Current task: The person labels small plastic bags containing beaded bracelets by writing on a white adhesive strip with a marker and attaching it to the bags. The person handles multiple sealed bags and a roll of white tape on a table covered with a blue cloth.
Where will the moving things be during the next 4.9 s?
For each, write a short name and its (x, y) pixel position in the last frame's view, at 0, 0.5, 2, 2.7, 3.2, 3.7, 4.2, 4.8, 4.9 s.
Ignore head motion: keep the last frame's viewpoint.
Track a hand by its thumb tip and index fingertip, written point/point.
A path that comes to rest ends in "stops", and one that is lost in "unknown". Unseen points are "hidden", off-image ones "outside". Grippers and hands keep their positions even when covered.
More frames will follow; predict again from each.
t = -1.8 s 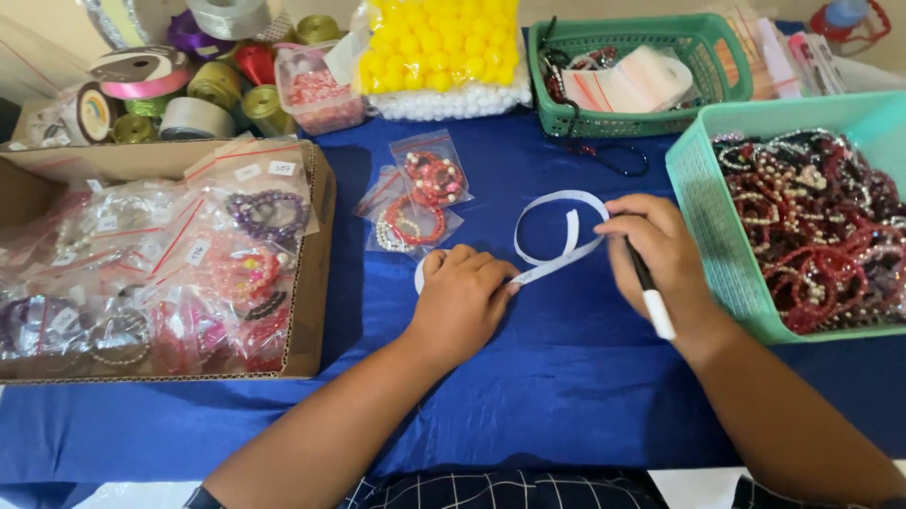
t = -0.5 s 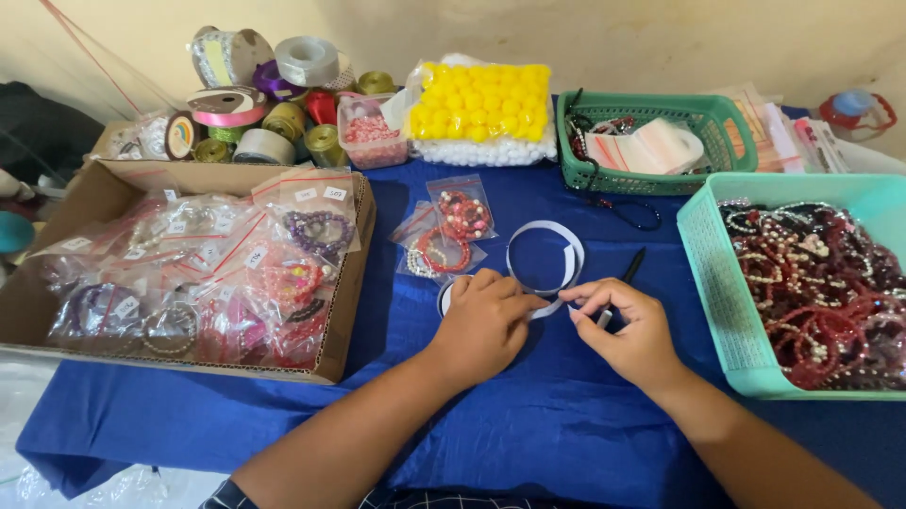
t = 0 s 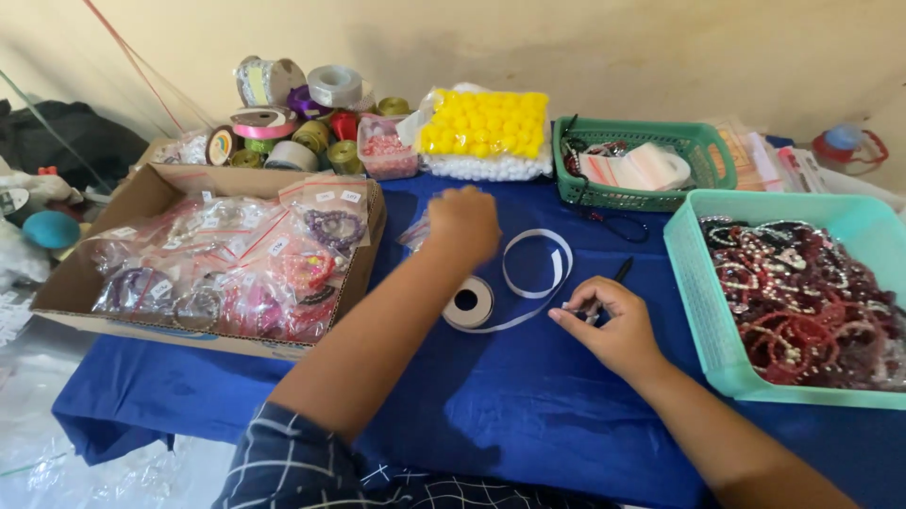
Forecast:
bag of red and pink bead bracelets: (468, 214) (475, 218) (528, 325) (532, 325) (530, 330) (544, 311) (380, 293) (307, 306) (307, 306)
small white label sticker: (556, 310) (574, 302) (548, 302) (545, 298) (547, 301) (558, 297) hidden hidden hidden
left hand: (495, 234)/(480, 209) (470, 209)/(453, 195) (529, 288)/(530, 263) (538, 303)/(539, 254) (538, 304)/(534, 248) (535, 316)/(540, 256) (360, 291)/(348, 239) (272, 283)/(237, 237) (284, 277)/(260, 233)
right hand: (556, 315)/(573, 312) (575, 308)/(579, 297) (559, 310)/(557, 304) (553, 304)/(571, 260) (553, 311)/(564, 265) (574, 301)/(585, 271) (561, 314)/(562, 274) (557, 315)/(555, 288) (559, 318)/(555, 300)

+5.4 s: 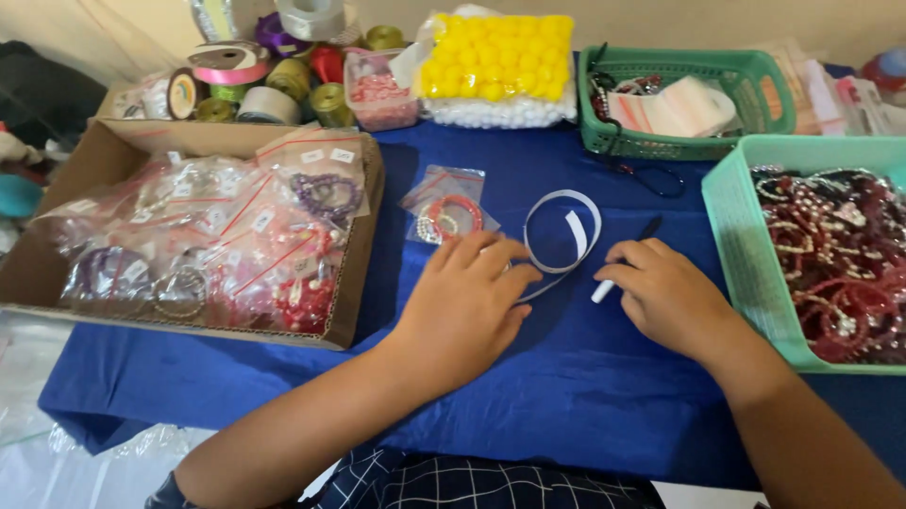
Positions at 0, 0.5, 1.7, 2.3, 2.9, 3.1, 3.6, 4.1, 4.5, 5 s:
black marker pen: (640, 240) (604, 290) (643, 266) (627, 295) (628, 296) (628, 297) (659, 287) (660, 244) stops
white marker cap: (602, 291) (583, 288) (717, 281) (682, 302) (680, 308) (683, 310) (676, 344) (648, 310) hidden hidden
left hand: (521, 316)/(533, 279) (537, 300)/(535, 295) (551, 305)/(544, 292) (547, 305)/(541, 291) (547, 306)/(539, 292) (546, 305)/(540, 291) (545, 301)/(542, 286) (544, 293)/(541, 287) (549, 298)/(553, 291) (538, 305)/(565, 297)
right hand: (627, 296)/(602, 281) (585, 308)/(579, 275) (670, 238)/(610, 249) (578, 296)/(580, 295) (579, 297)/(581, 295) (581, 295)/(583, 295) (621, 258)/(627, 250) (666, 240)/(643, 224) (554, 315)/(564, 298) (564, 308)/(582, 300)

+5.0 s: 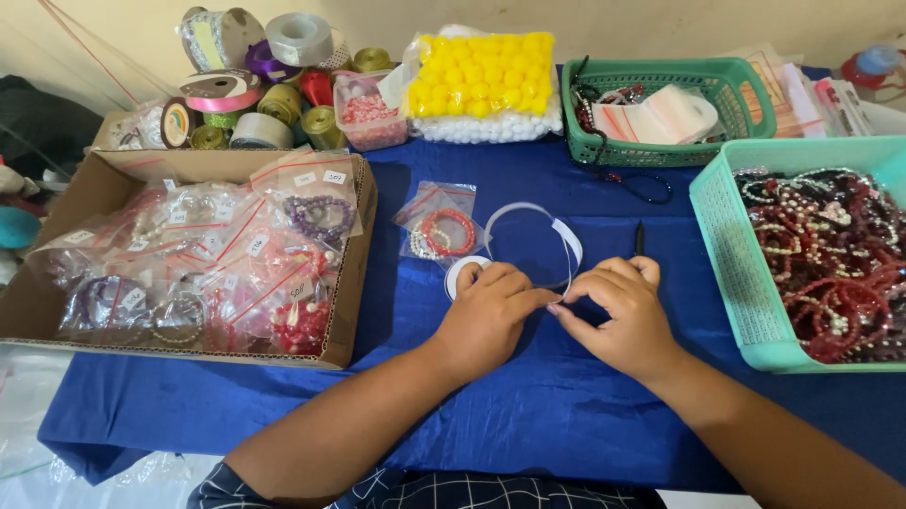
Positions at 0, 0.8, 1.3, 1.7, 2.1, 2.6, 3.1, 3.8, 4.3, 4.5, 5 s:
bag with red bracelet: (446, 230) (446, 230) (446, 230) (452, 228) (479, 221) (541, 299) (543, 298) (548, 300) (552, 297) (508, 292) (257, 265)
small white label sticker: (556, 301) (572, 300) (567, 313) (565, 305) (562, 291) (564, 294) (549, 295) (550, 294) (555, 301) (506, 300) hidden
left hand: (528, 311)/(554, 301) (527, 307)/(538, 284) (441, 232)/(396, 189) (442, 239)/(417, 225) (467, 234)/(458, 221) (534, 293)/(525, 239) (540, 310)/(527, 238) (539, 303)/(527, 232) (541, 306)/(546, 283) (484, 305)/(487, 276) (221, 273)/(149, 242)
right hand: (554, 312)/(570, 303) (575, 310)/(589, 310) (567, 314)/(583, 313) (562, 312)/(578, 309) (569, 297)/(572, 288) (570, 302)/(573, 293) (554, 302)/(572, 294) (566, 296)/(593, 228) (573, 299)/(599, 234) (572, 302)/(595, 237) (557, 305)/(564, 252)

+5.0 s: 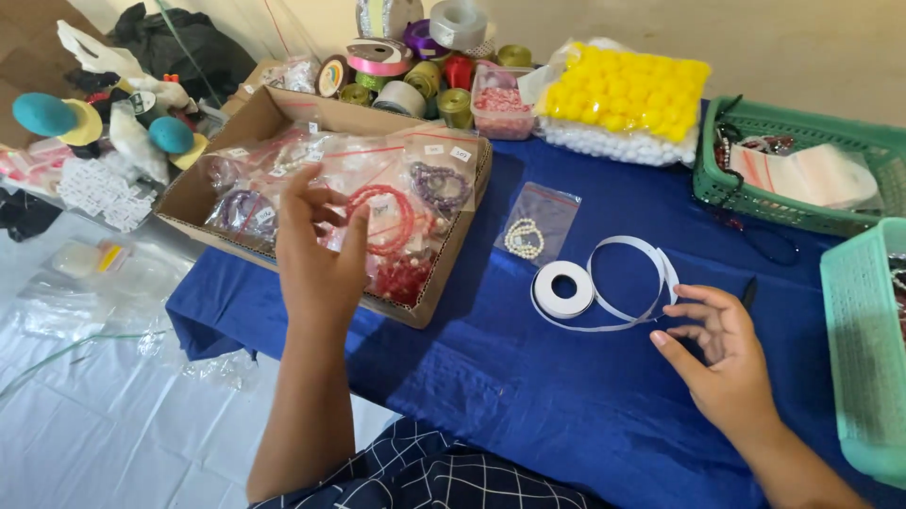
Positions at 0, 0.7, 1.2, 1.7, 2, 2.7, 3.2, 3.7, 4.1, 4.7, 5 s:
black marker pen: (747, 297) (747, 297) (747, 297) (777, 348) (743, 379) (818, 363) (738, 342) (734, 343) (742, 342) (667, 375) (667, 375)
bag with red bracelet: (379, 216) (321, 243) stops
white marker cap: hidden hidden (731, 371) (766, 394) (734, 426) (863, 425) (800, 354) (795, 352) (807, 356) (633, 411) (633, 411)
left hand: (365, 213)/(319, 169) (478, 237)/(475, 196) (621, 342)/(623, 317) (632, 335)/(639, 331) (649, 347)/(649, 340) (640, 332)/(634, 325) (637, 334)/(632, 327) (638, 333)/(633, 327) (639, 334)/(634, 327) (630, 313)/(636, 309) (638, 320)/(645, 316)
right hand: (656, 340)/(680, 289) (677, 330)/(686, 313) (763, 335)/(730, 304) (726, 330)/(736, 305) (679, 367)/(682, 339) (765, 333)/(744, 300) (674, 337)/(679, 335) (676, 334)/(685, 334) (683, 332)/(688, 333) (699, 355)/(687, 335) (666, 342)/(685, 323)

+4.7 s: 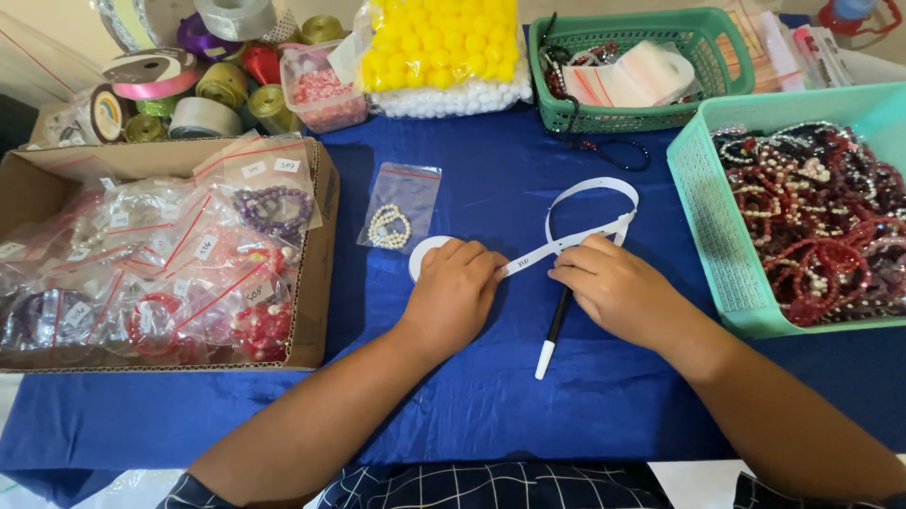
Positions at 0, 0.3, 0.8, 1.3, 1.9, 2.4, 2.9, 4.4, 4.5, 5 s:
roll of white label tape: (433, 260) (433, 259) (441, 260) (434, 251) (450, 261) (450, 261) (450, 261) (450, 261) (450, 261) (456, 276)
bag with white pearl bracelet: (398, 211) (398, 211) (398, 211) (398, 211) (432, 194) (432, 179) (454, 170) (470, 127) (435, 130) (256, 207)
small white label sticker: (521, 263) (521, 263) (536, 286) (565, 287) (492, 255) (457, 157) (465, 137) (474, 85) (444, 86) (258, 168)
left hand: (499, 276)/(504, 269) (507, 280)/(513, 274) (511, 293)/(532, 281) (510, 278)/(522, 255) (432, 203)/(400, 182) (439, 180)/(396, 131) (455, 130)/(436, 111) (451, 183)/(435, 178) (457, 204)/(437, 195) (452, 219)/(441, 188)
right hand: (571, 291)/(554, 277) (537, 293)/(546, 269) (530, 295)/(545, 279) (560, 283)/(580, 287) (503, 248)/(502, 225) (461, 156)/(460, 151) (473, 145)/(476, 140) (476, 132)/(470, 118) (451, 128)/(447, 115) (294, 187)/(275, 160)

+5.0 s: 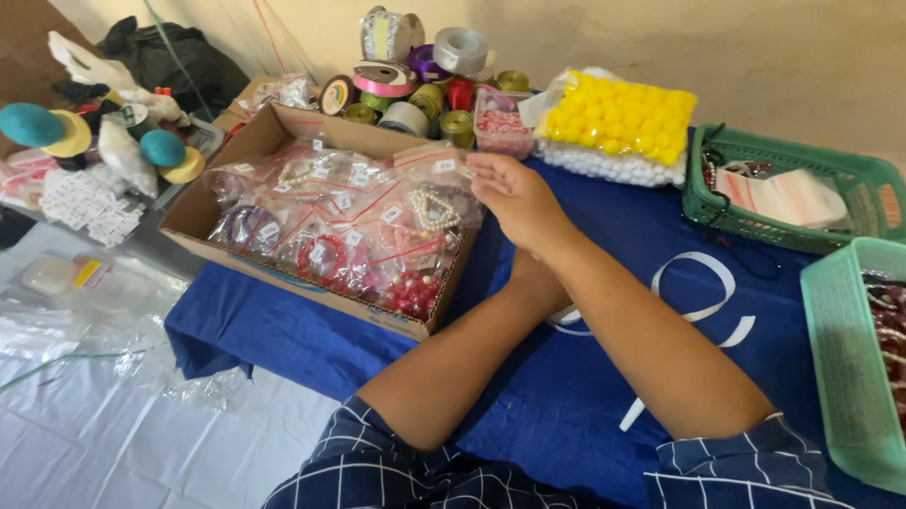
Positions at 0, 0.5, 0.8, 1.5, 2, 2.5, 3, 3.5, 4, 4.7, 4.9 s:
black marker pen: (646, 397) (646, 397) (659, 391) (662, 357) (657, 351) (790, 342) (730, 332) (696, 321) (692, 336) (640, 255) (627, 233)
roll of white label tape: (566, 314) (563, 300) (561, 289) (604, 281) (604, 281) (604, 281) (604, 281) (604, 281) (593, 298) (567, 207) (555, 190)
white marker cap: (631, 416) (631, 416) (635, 421) (634, 353) (634, 345) (636, 326) (639, 336) (626, 312) (649, 333) (604, 250) (594, 227)
left hand: (584, 262)/(581, 232) (612, 277)/(608, 262) (647, 311)/(645, 284) (662, 355)/(636, 348) (657, 347)/(639, 337) (658, 328)/(654, 315) (665, 336)/(655, 322) (631, 313)/(640, 297) (614, 348)/(591, 289) (581, 234)/(584, 221) (571, 216)/(573, 199)
right hand: (476, 188)/(468, 163) (637, 295)/(622, 275) (685, 392)/(656, 375) (677, 368)/(675, 347) (681, 360)/(671, 331) (834, 346)/(845, 328) (791, 327)/(791, 321) (747, 323)/(750, 321) (706, 343)/(708, 310) (668, 264)/(657, 248) (652, 241)/(639, 228)

